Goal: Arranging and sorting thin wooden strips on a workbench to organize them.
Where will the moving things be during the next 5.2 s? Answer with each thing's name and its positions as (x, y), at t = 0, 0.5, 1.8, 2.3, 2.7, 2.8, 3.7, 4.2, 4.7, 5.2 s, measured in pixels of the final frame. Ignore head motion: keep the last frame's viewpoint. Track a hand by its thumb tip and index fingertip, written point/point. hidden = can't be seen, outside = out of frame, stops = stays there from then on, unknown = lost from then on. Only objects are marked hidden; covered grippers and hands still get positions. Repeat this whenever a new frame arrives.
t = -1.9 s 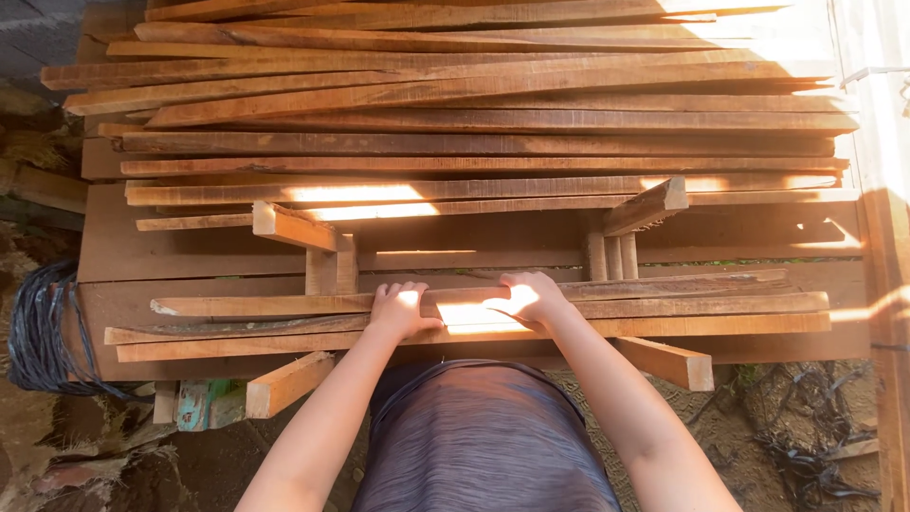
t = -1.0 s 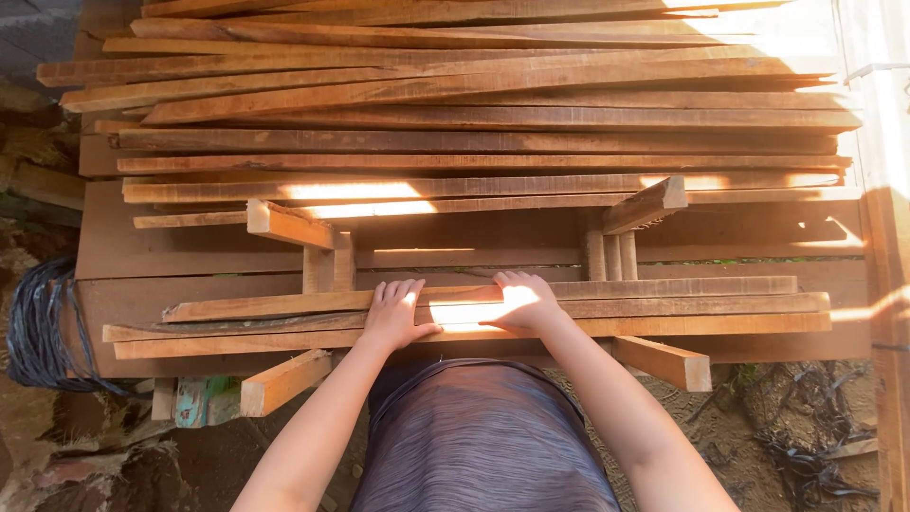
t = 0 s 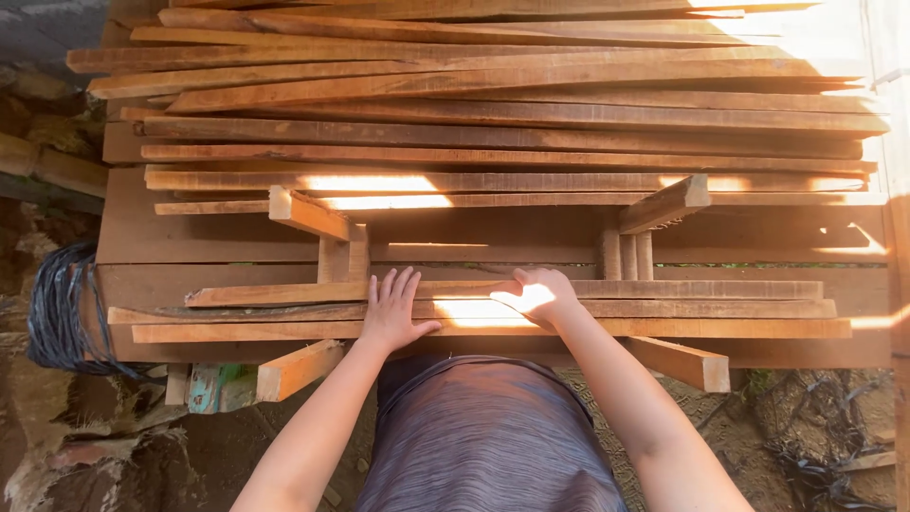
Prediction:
short wooden strip with chipped tip: (500, 289) (517, 293) (522, 291) (522, 291) (518, 291) (517, 290) (515, 292) (507, 289) (503, 294) (494, 292)
warped wooden strip with dark bark edge: (473, 309) (473, 309) (473, 309) (473, 309) (473, 309) (473, 309) (479, 308) (469, 307) (467, 312) (454, 313)
straight orange wooden strip: (491, 327) (491, 327) (491, 327) (491, 327) (491, 327) (491, 327) (485, 327) (476, 326) (474, 331) (462, 330)
left hand: (440, 329)/(417, 274) (446, 346)/(431, 276) (430, 341)/(434, 274) (428, 345)/(435, 277) (428, 343)/(435, 276) (428, 343)/(434, 276) (423, 343)/(431, 280) (411, 340)/(422, 276) (415, 346)/(408, 283) (444, 342)/(443, 281)
right hand: (501, 301)/(521, 288) (516, 309)/(537, 295) (534, 303)/(543, 288) (531, 310)/(540, 292) (533, 307)/(540, 290) (532, 308)/(539, 289) (527, 343)/(524, 280) (515, 342)/(515, 278) (507, 344)/(504, 281) (523, 345)/(532, 279)

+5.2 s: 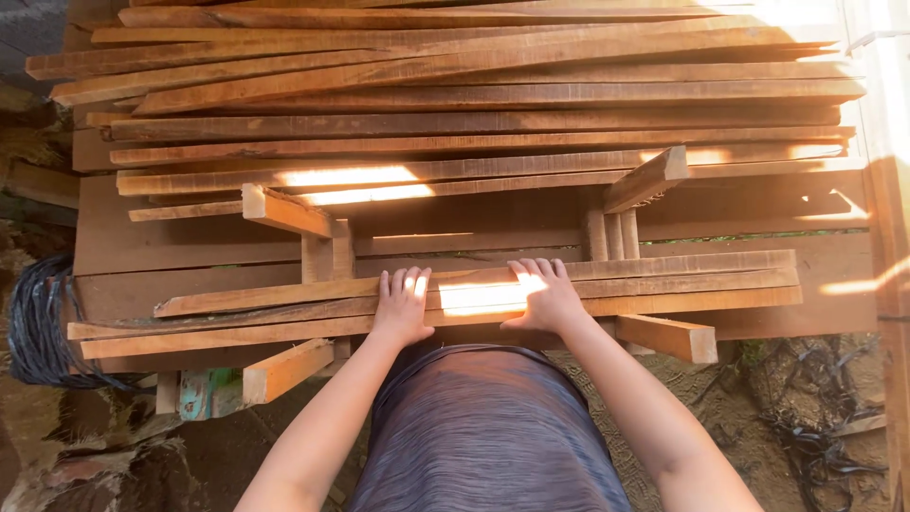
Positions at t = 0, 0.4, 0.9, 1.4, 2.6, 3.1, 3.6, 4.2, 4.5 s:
left hand: (429, 330)/(425, 268) (427, 331)/(427, 271) (435, 283)/(421, 274) (436, 291)/(420, 277) (451, 302)/(428, 276) (452, 292)/(426, 283) (410, 219)/(400, 197) (397, 208)/(388, 191) (406, 179)/(385, 164)
right hand: (507, 327)/(512, 260) (505, 330)/(515, 267) (510, 284)/(516, 275) (503, 289)/(517, 275) (502, 283)/(517, 273) (520, 253)/(511, 262) (515, 214)/(524, 186) (518, 199)/(522, 180) (498, 172)/(513, 170)

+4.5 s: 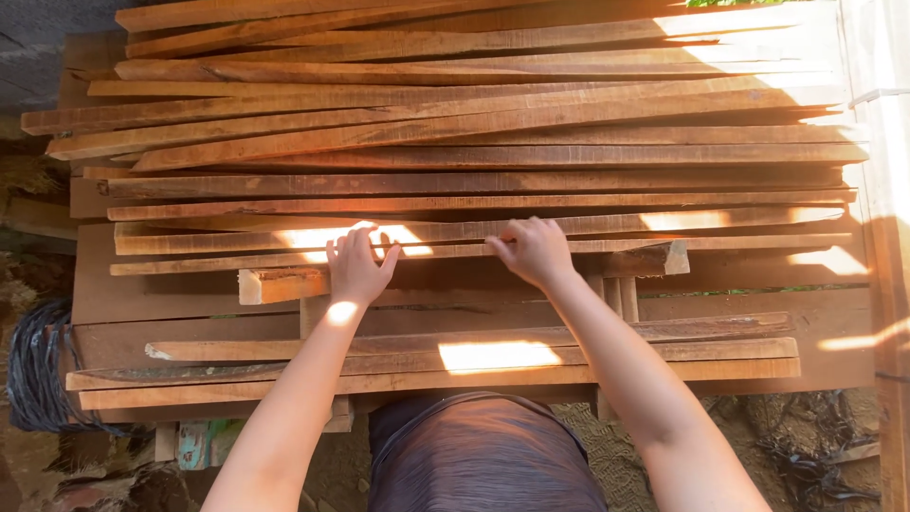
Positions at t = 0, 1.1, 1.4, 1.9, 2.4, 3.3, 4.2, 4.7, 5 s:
long brown wooden strip: hidden outside outside outside outside (462, 174) (480, 161) (469, 300) (465, 333)
thin light wooden strip: (481, 249) hidden hidden hidden hidden (481, 219) stops
left hand: (398, 246)/(376, 230) (359, 1)/outside (358, 8)/outside (357, 7)/outside outside (389, 196)/(369, 134) (390, 186)/(392, 155) (412, 328)/(412, 298) (429, 351)/(427, 325)
right hand: (491, 241)/(507, 238) outside outside outside outside (534, 196)/(538, 125) (562, 175)/(553, 147) (584, 313)/(573, 285) (551, 349)/(557, 326)

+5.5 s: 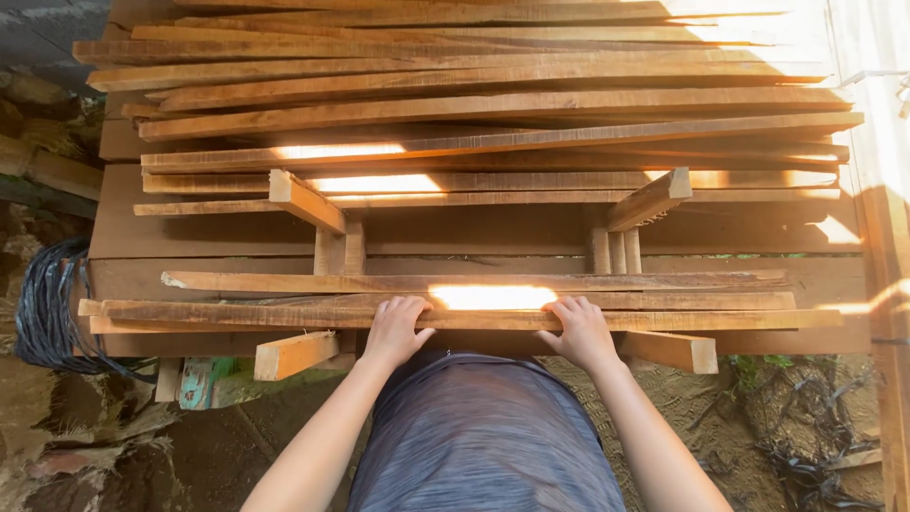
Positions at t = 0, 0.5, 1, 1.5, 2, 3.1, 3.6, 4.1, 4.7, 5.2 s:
warped wooden strip with dark bark edge: (438, 302) (438, 302) (438, 302) (438, 302) (438, 302) (438, 305) (449, 269) (450, 287) (447, 253) (446, 246)
long brown wooden strip: (472, 319) (463, 314) (475, 309) (496, 275) (489, 237) (476, 228) (476, 228) (476, 228) (476, 228) (477, 241)
left hand: (431, 337)/(429, 314) (442, 343)/(439, 318) (439, 342)/(438, 320) (437, 302)/(437, 283) (447, 300)/(436, 279) (433, 316)/(431, 297) (441, 288)/(439, 262) (444, 293)/(438, 276) (443, 270)/(442, 253) (438, 294)/(431, 271)
right hand: (541, 339)/(546, 315) (521, 342)/(534, 320) (525, 345)/(535, 322) (522, 302)/(529, 282) (509, 301)/(514, 264) (502, 316)/(516, 303) (511, 280)/(513, 251) (509, 303)/(514, 277) (505, 267)/(509, 245) (503, 294)/(518, 275)

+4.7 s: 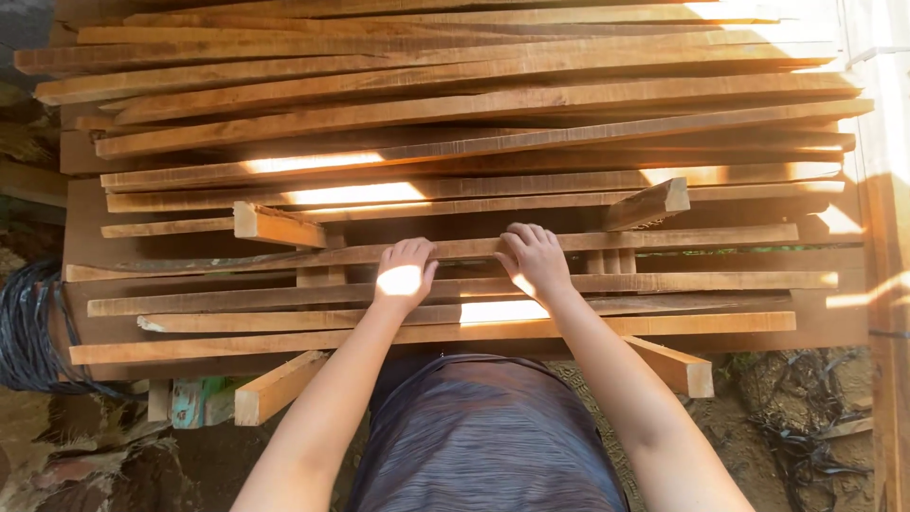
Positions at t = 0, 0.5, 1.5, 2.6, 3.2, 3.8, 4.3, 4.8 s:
short wooden strip with chipped tip: (464, 311) (464, 311) (469, 302) (464, 267) (464, 267) (464, 267) (464, 267) (469, 275)
long brown wooden strip: (464, 287) (465, 295) (471, 288) (458, 315) (462, 313) (462, 313) (465, 311) (472, 308)
left hand: (435, 268)/(433, 250) (431, 293)/(422, 269) (427, 305)/(416, 269) (431, 332)/(416, 296) (426, 320)/(414, 303) (432, 330)/(419, 297) (432, 334)/(422, 297) (430, 315)/(413, 268)
right hand: (500, 264)/(504, 240) (499, 293)/(514, 272) (492, 306)/(500, 266) (482, 316)/(508, 302) (481, 322)/(507, 297) (473, 317)/(500, 303) (475, 319)/(487, 284) (484, 311)/(487, 264)

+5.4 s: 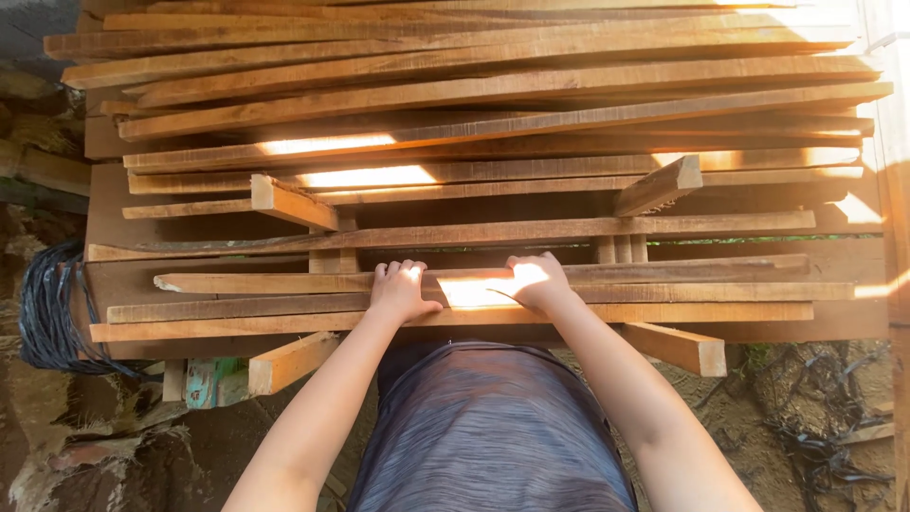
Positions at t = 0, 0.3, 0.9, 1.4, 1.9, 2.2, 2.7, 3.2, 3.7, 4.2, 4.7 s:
short wooden strip with chipped tip: (481, 277) (491, 269) (488, 282) (487, 280) (486, 283) (466, 282) (491, 283) stops
long brown wooden strip: (481, 297) (481, 297) (481, 297) (481, 297) (477, 302) (454, 300) stops
left hand: (442, 308)/(423, 268) (446, 298)/(426, 262) (448, 319)/(427, 272) (449, 323)/(425, 266) (449, 328)/(428, 268) (442, 323)/(417, 265) (436, 336)/(417, 270) (427, 336)/(427, 271) (440, 337)/(438, 272) (436, 337)/(432, 273) (442, 339)/(440, 274)
right hand: (499, 289)/(510, 278) (492, 279)/(502, 262) (485, 290)/(508, 282) (494, 283)/(510, 283) (485, 299)/(505, 285) (459, 291)/(480, 283) (501, 289)/(512, 283) (519, 334)/(511, 268) (502, 323)/(517, 268) (490, 321)/(509, 273) (492, 315)/(512, 274)

